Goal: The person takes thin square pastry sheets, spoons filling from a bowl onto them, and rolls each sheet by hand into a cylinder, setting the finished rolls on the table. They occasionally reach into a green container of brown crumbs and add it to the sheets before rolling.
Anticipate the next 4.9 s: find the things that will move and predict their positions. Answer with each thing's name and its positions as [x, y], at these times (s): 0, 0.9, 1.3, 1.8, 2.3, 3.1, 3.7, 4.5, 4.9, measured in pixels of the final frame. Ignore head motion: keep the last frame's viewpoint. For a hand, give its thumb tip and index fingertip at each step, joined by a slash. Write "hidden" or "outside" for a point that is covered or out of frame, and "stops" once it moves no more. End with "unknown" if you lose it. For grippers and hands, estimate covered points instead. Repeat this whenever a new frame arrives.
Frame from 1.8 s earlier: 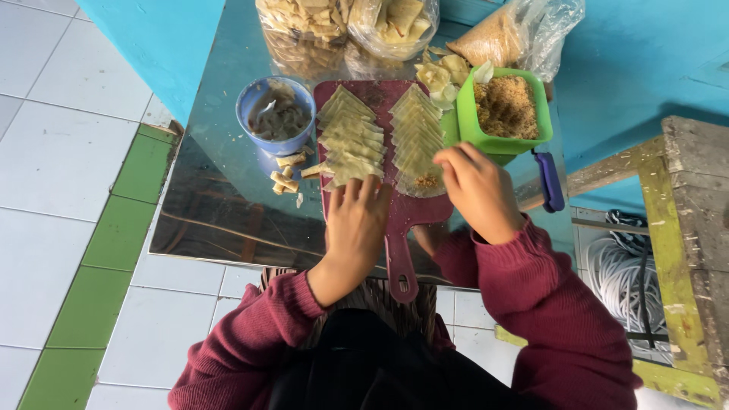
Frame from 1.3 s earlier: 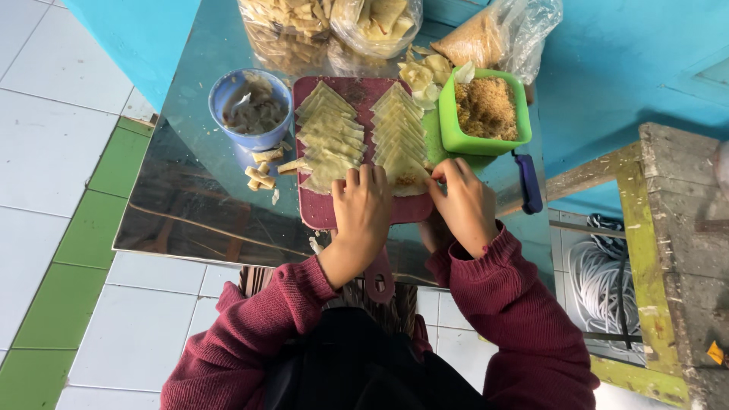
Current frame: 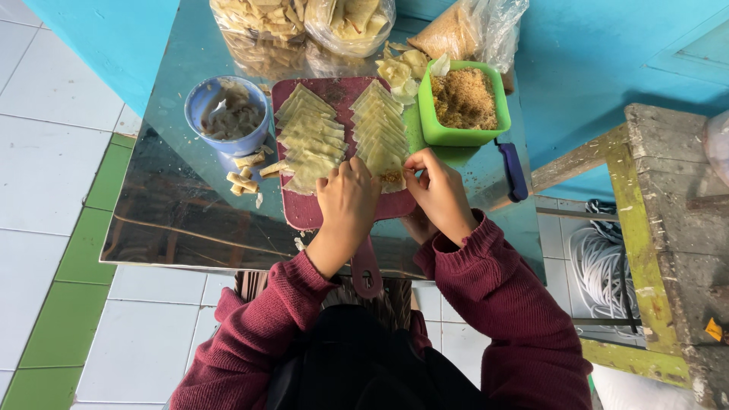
left hand: [372, 176]/[358, 176] [366, 181]/[358, 175] [378, 173]/[367, 165] [372, 182]/[368, 167] [378, 176]/[386, 165] [360, 177]/[365, 167] [380, 185]/[392, 172] [384, 165]/[377, 162] [374, 170]/[374, 166]
right hand: [406, 175]/[410, 165] [396, 182]/[401, 168] [398, 183]/[393, 177] [393, 183]/[394, 174] [394, 182]/[398, 173] [397, 182]/[402, 174] [401, 178]/[400, 170] [398, 166]/[397, 156] [393, 170]/[396, 165]

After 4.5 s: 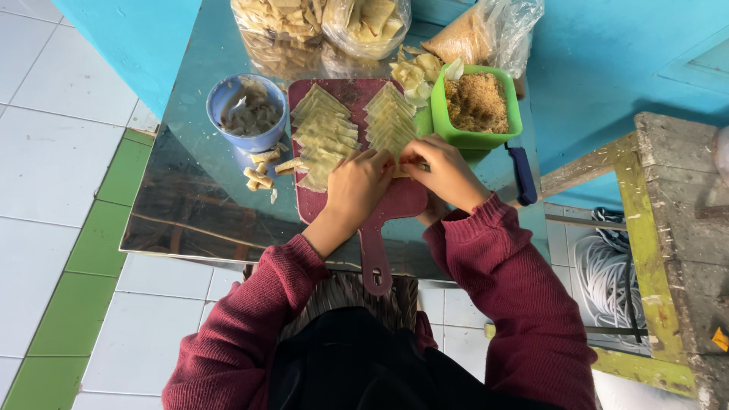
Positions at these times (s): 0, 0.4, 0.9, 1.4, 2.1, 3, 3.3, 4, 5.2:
pastry sheet with crumb filling: [398, 173] [393, 173] [396, 175] [395, 173] [396, 173] [395, 165] [394, 156] [390, 144] [434, 164]
left hand: [393, 166]/[387, 163] [383, 171]/[383, 166] [381, 192]/[394, 173] [379, 199]/[397, 174] [391, 179]/[386, 169] [393, 168]/[386, 162] [389, 164]/[389, 150] [378, 179]/[385, 147] [384, 200]/[390, 179]
right hand: [407, 168]/[406, 158] [402, 171]/[405, 167] [405, 177]/[400, 168] [402, 173]/[399, 167] [403, 176]/[399, 163] [406, 170]/[406, 161] [406, 164]/[405, 155] [413, 165]/[397, 144] [467, 119]/[468, 112]

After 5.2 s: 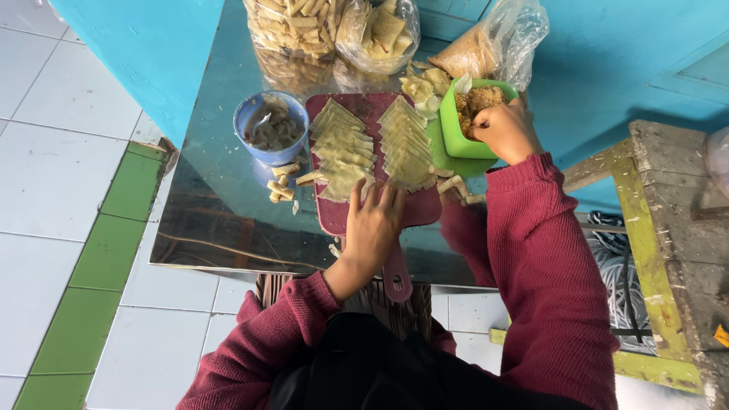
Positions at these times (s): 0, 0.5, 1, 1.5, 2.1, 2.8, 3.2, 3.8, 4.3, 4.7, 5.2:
pastry roll: [308, 178] [308, 178] [308, 178] [308, 178] [308, 178] [303, 178] [297, 181] [287, 186] [278, 190] stops
pastry roll: [280, 189] [280, 189] [280, 189] [280, 189] [280, 189] hidden hidden [256, 184] stops
left hand: [393, 208]/[398, 188] [386, 211]/[399, 181] [384, 199]/[389, 186] [380, 203]/[390, 181] [393, 206]/[404, 180] [316, 194]/[321, 172] [311, 184]/[312, 169] [314, 198]/[310, 186] [351, 192]/[323, 186] [363, 192]/[360, 170] [348, 191]/[354, 176]
right hand: [469, 128]/[470, 122] [475, 113]/[476, 110] [409, 169]/[409, 163] [412, 181]/[407, 171] [471, 118]/[468, 105] [476, 122]/[476, 121] [432, 136]/[434, 133] [358, 186]/[353, 183] [360, 186]/[362, 182] [429, 165]/[426, 158] [418, 177]/[418, 172]

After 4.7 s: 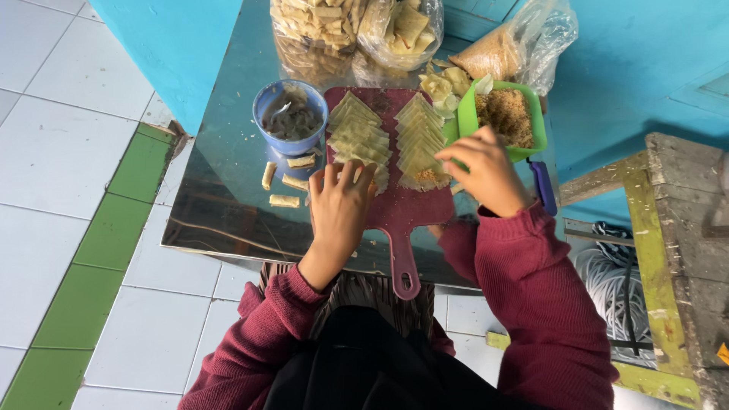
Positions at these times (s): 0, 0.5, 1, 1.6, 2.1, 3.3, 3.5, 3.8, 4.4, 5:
left hand: [372, 187]/[372, 165] [358, 186]/[365, 171] [344, 188]/[325, 177] [351, 191]/[338, 179] [350, 179]/[340, 172] [355, 188]/[353, 181] [352, 192]/[353, 183] [345, 199]/[352, 186] [351, 176]/[344, 173] [345, 180]/[346, 176]
right hand: [441, 165]/[438, 157] [428, 177]/[429, 172] [376, 177]/[377, 174] [377, 174]/[382, 173] [384, 179]/[390, 176] [377, 183]/[370, 177] [373, 188]/[370, 180] [375, 190]/[368, 183] [364, 184]/[368, 180] [366, 182]/[366, 177]

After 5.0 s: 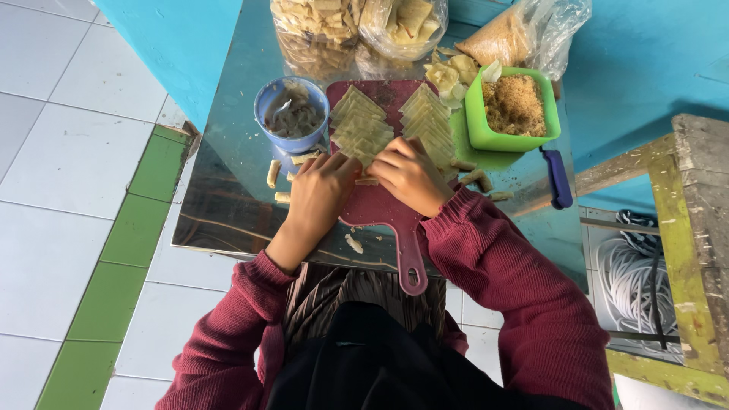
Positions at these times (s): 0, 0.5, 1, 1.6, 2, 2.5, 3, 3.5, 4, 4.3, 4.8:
pastry sheet with crumb filling: [366, 180] [366, 175] [365, 171] [366, 165] [362, 163] [357, 137] [321, 165] [303, 158] [303, 169] stops
left hand: [353, 175]/[354, 171] [356, 177]/[357, 170] [360, 176]/[356, 168] [354, 169]/[354, 163] [344, 177]/[350, 152] [359, 201]/[355, 172] [349, 185]/[340, 160] [316, 180]/[311, 166] [405, 178]/[399, 172] [415, 176]/[402, 164] [427, 176]/[424, 163]
right hand: [375, 177]/[374, 172] [375, 174]/[373, 165] [373, 173]/[373, 167] [377, 167]/[373, 161] [380, 171]/[370, 157] [361, 139]/[358, 130] [454, 165]/[449, 153] [467, 170]/[462, 160] [450, 168]/[457, 167] [443, 170]/[448, 162] [443, 166]/[446, 158]

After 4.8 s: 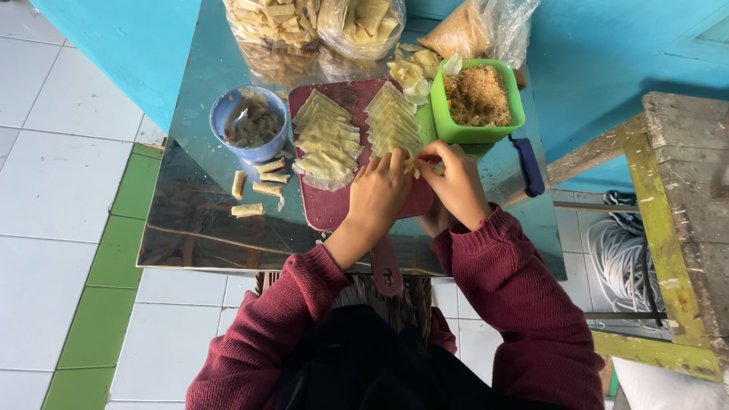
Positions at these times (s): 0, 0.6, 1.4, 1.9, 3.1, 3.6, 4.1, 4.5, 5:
pastry sheet with crumb filling: [412, 169] [402, 173] [406, 162] [403, 161] [401, 155] [395, 142] [395, 129] [436, 165] [436, 165]
left hand: [405, 173]/[401, 161] [388, 177]/[394, 166] [401, 160]/[393, 151] [396, 159]/[393, 154] [392, 156]/[388, 153] [383, 160]/[386, 142] [388, 171]/[393, 159] [394, 174]/[395, 162] [396, 175]/[401, 160]
right hand: [420, 162]/[423, 154] [416, 178]/[410, 171] [413, 160]/[413, 153] [410, 160]/[413, 154] [411, 157]/[407, 150] [410, 147]/[403, 137] [398, 138]/[394, 121] [483, 110]/[474, 91] [461, 104]/[462, 100]

